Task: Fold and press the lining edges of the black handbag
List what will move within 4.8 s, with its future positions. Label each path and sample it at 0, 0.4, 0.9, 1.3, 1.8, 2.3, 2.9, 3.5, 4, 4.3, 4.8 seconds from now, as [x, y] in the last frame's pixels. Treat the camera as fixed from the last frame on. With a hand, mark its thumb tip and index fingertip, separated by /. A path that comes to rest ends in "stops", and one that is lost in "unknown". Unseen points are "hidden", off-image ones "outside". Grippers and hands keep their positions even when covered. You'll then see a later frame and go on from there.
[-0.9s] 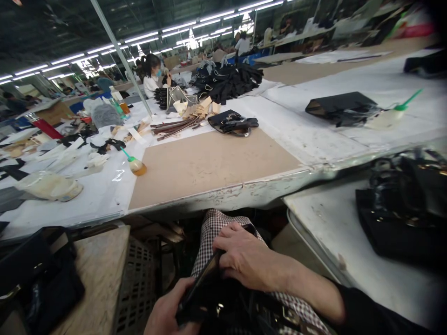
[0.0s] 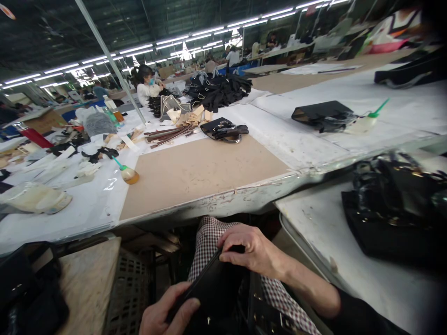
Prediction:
black handbag: [222, 298] [222, 301] [221, 309] [223, 312] [242, 300] [242, 310] [277, 325] [281, 317] [278, 317] [274, 310] [274, 304]
right hand: [220, 258]/[225, 259] [220, 257]/[227, 258] [219, 265]/[217, 266] [216, 269]/[218, 270] [244, 264]/[240, 243] [278, 329]/[284, 264] [324, 325]/[302, 285] [318, 314]/[308, 292] [314, 316]/[303, 306] [308, 314]/[314, 321] [300, 283]/[296, 285]

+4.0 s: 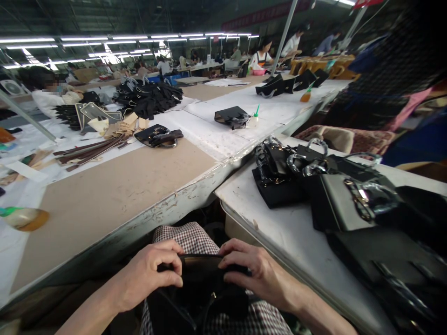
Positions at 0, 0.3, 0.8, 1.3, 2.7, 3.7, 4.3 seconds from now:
black handbag: [201, 296] [198, 292] [200, 286] [198, 286] [210, 288] [200, 288] [203, 295]
left hand: [183, 278]/[179, 284] [183, 264]/[172, 272] [182, 253]/[172, 263] [182, 251]/[171, 262] [174, 273]/[180, 266] [173, 284]/[188, 273] [181, 288]/[192, 280]
right hand: [226, 276]/[219, 273] [222, 277]/[226, 281] [217, 255]/[217, 258] [218, 251]/[222, 252] [209, 260]/[201, 265] [197, 263]/[209, 264] [194, 279]/[187, 275]

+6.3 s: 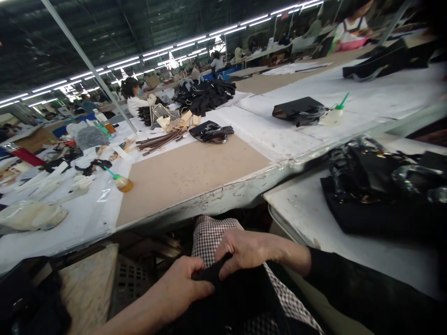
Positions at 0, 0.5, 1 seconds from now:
black handbag: [230, 300] [235, 306] [228, 321]
left hand: [211, 294]/[216, 288] [218, 303]/[215, 296] [210, 297]/[200, 306]
right hand: [223, 281]/[224, 279] [226, 296]/[223, 287] [215, 290]/[224, 289]

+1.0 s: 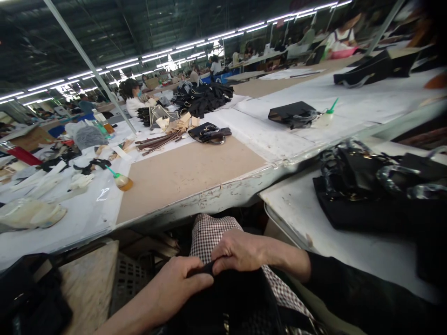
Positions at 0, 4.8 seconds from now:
black handbag: [31, 298] outside
left hand: [210, 282]/[201, 291] [24, 271]/[11, 270]

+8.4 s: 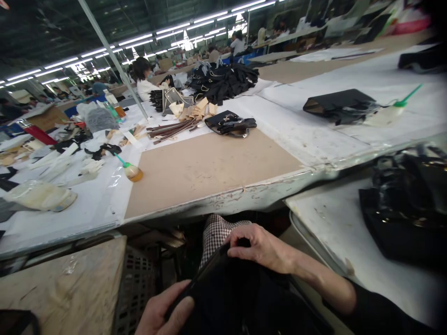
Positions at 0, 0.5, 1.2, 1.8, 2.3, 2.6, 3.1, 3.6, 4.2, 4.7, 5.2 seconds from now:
black handbag: [234, 298] [235, 301] [232, 303] [252, 301] [265, 303] [263, 302] [278, 310] outside [294, 331] [301, 334] outside
right hand: [229, 251]/[234, 252] [230, 252]/[238, 254] [230, 254]/[236, 258] [244, 259]/[247, 261] [256, 257]/[261, 260] [258, 260]/[260, 250] [314, 296]/[293, 245] outside/[343, 314] [366, 331]/outside [347, 321]/outside [286, 308]/[318, 324]

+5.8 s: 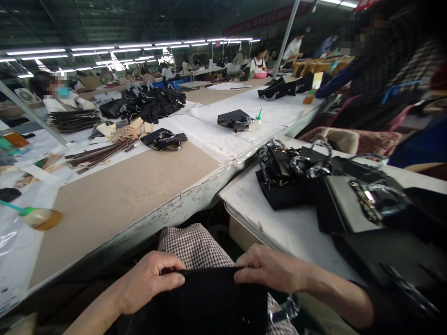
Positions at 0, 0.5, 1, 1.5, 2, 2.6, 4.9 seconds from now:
black handbag: [210, 302] [218, 301] [222, 300] [213, 291] [207, 304] [200, 308] hidden
left hand: [184, 278]/[183, 287] [204, 282]/[210, 266] [225, 267]/[213, 282] [189, 262]/[178, 280] [185, 268]/[172, 286] [173, 275]/[170, 292] unknown
right hand: [236, 279]/[259, 286] [243, 287]/[242, 294] [237, 275]/[234, 288] [247, 266]/[240, 281] [210, 278]/[206, 274] [221, 276]/[227, 285] unknown

